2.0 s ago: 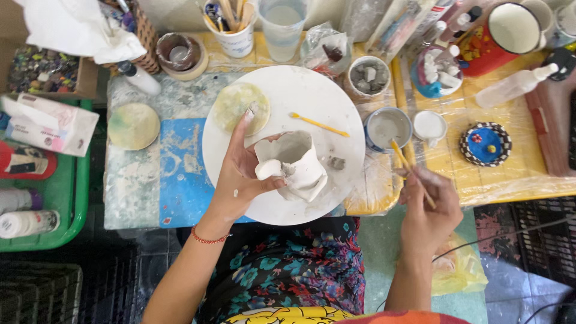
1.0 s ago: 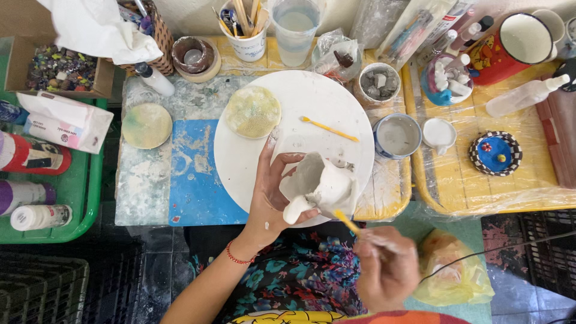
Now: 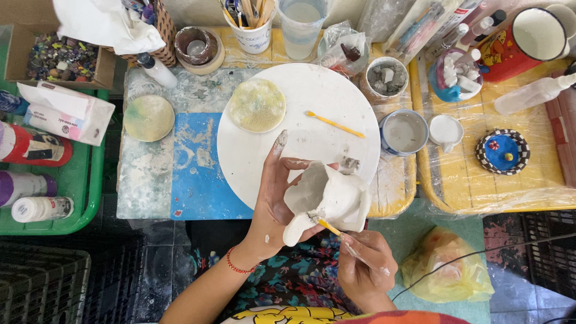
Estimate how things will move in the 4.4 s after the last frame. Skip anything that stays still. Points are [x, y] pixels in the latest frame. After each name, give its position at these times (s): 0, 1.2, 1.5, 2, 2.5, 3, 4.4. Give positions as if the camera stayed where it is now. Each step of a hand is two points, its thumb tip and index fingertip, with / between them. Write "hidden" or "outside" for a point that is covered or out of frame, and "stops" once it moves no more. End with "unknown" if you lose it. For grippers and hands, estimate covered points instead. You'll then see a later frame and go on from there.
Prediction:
white clay mug with handle: [328, 198] [325, 198] [323, 197] [303, 186] [292, 168] [295, 155] [295, 155]
short yellow paintbrush: [338, 233] [333, 233] [335, 234] [356, 232] [358, 214] [350, 212] [363, 222]
left hand: [329, 230]/[283, 138] [328, 231]/[277, 141] [326, 231]/[274, 143] [317, 224]/[253, 137] [303, 196]/[258, 124] [254, 285]/[305, 207] [249, 268]/[318, 214]
right hand: [345, 237]/[353, 238] [341, 239]/[348, 237] [346, 238]/[353, 238] [368, 241]/[367, 233] [369, 227]/[369, 217] [363, 221]/[370, 219] [375, 233]/[379, 222]

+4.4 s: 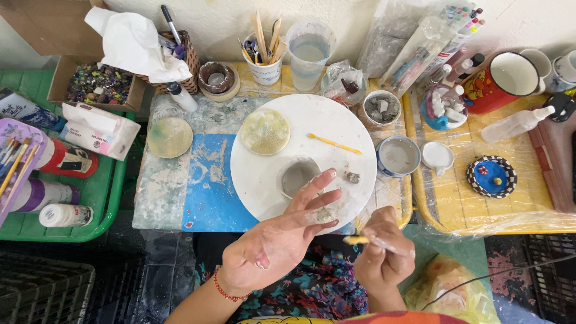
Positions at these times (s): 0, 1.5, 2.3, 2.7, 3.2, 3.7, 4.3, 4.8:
short yellow paintbrush: [364, 240] [354, 226] [330, 200] stops
left hand: [265, 258]/[323, 214] [265, 253]/[323, 221] [258, 214]/[275, 156] [243, 111]/[250, 68] [233, 35]/outside [230, 15]/outside [253, 24]/outside [252, 23]/outside
right hand: [373, 241]/[375, 231] [369, 225]/[367, 220] [360, 180]/[361, 172] [348, 99]/[347, 97] [258, 23]/[257, 3] [251, 33]/[250, 22] [268, 6]/outside [272, 0]/outside

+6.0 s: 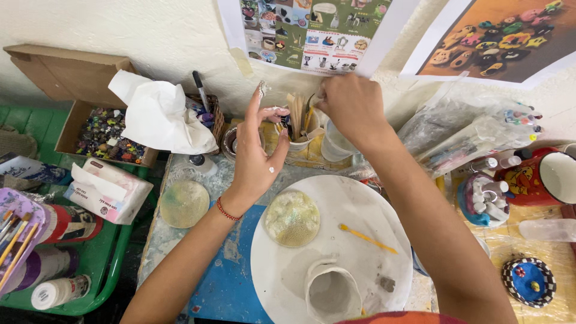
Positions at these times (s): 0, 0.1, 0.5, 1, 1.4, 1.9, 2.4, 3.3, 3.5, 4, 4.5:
long yellow paintbrush: [20, 254] [20, 254] [20, 254] [20, 254] [20, 254] [20, 254] [20, 254] [20, 254] [20, 254] outside [15, 239]
long yellow paintbrush: [13, 241] [13, 241] [13, 241] [13, 241] [13, 241] [13, 241] [13, 241] [13, 241] [13, 241] [3, 230] [20, 227]
purple tray of paintbrushes: [16, 238] [16, 238] [16, 238] [16, 238] [16, 238] [16, 238] [16, 238] outside outside outside outside
left hand: [285, 134]/[261, 88] [282, 134]/[257, 88] [263, 139]/[242, 88] [241, 250]/[241, 225] [217, 253]/[208, 229] [224, 257]/[213, 230] [136, 282]/[116, 255] outside outside outside outside
right hand: [320, 104]/[328, 101] [315, 105]/[324, 103] [312, 105]/[318, 98] [372, 250]/[369, 234] [337, 296]/[341, 296] [364, 297]/[353, 312] outside/[277, 320] outside outside outside outside

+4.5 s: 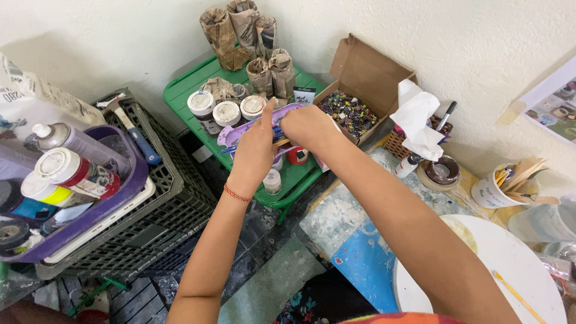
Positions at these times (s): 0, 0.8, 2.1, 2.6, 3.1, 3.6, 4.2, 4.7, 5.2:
long yellow paintbrush: [284, 148] [399, 165] outside outside outside outside outside outside outside
long yellow paintbrush: [281, 142] [386, 159] hidden [545, 220] stops
left hand: [272, 146]/[271, 99] [362, 170]/[343, 106] outside outside outside outside outside outside outside
right hand: [296, 132]/[296, 130] [416, 172]/[416, 165] outside outside outside outside outside outside outside

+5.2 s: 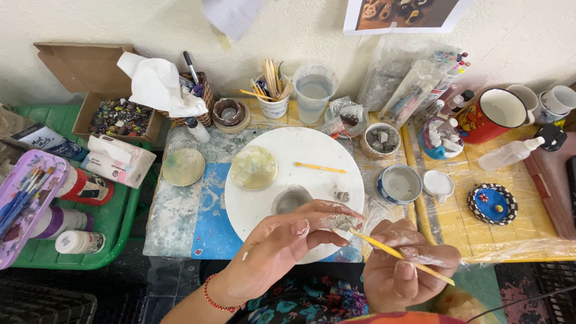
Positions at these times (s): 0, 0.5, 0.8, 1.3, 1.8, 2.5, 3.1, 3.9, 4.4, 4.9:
white clay mug with handle: [292, 200] [292, 200] [292, 200] [292, 200] [298, 210] [293, 209] [315, 252] [317, 246] [316, 250] [314, 252]
long yellow paintbrush: [398, 255] [395, 253] [390, 251] [431, 206] [426, 200] [396, 226] [366, 256] [357, 246] [367, 253] [364, 267]
left hand: [300, 221]/[344, 222] [301, 225]/[346, 225] [297, 227]/[341, 228] [299, 243]/[270, 180] [311, 235]/[275, 174] [307, 229]/[272, 174] [307, 259]/[294, 192] [302, 244]/[296, 192] [303, 257]/[302, 193] [307, 270]/[299, 189]
right hand: [407, 261]/[415, 253] [401, 258]/[409, 250] [395, 255]/[399, 248] [431, 205]/[436, 209] [420, 198]/[427, 199] [399, 226]/[396, 225] [371, 258]/[376, 254] [357, 246]/[363, 245] [370, 254]/[379, 249] [366, 269]/[377, 266]

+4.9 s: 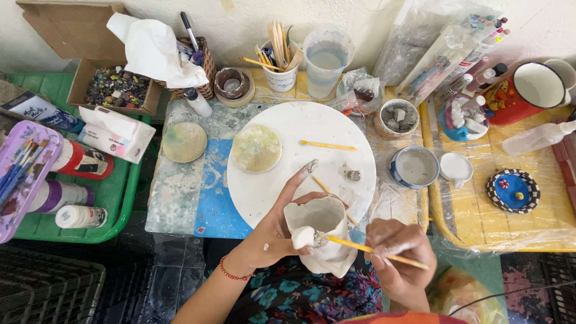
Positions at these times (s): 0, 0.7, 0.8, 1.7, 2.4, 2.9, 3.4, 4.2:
white clay mug with handle: [321, 233] [309, 218] [308, 217] [307, 219] [310, 215] [311, 214] [315, 224] [318, 226]
long yellow paintbrush: [374, 251] [347, 277] [346, 277] [350, 277] [341, 262] [359, 266] [368, 238] [371, 232]
left hand: [314, 252]/[308, 167] [322, 261]/[259, 171] [322, 258]/[258, 172] [318, 263]/[253, 173] [313, 249]/[261, 165] [310, 238]/[277, 159] [301, 237]/[292, 166] [306, 241]/[298, 165]
right hand: [376, 253]/[388, 251] [357, 287]/[371, 283] [357, 285]/[371, 283] [356, 288]/[378, 285] [334, 260]/[343, 267] [359, 271]/[368, 268] [373, 241]/[380, 238] [376, 233]/[385, 232]

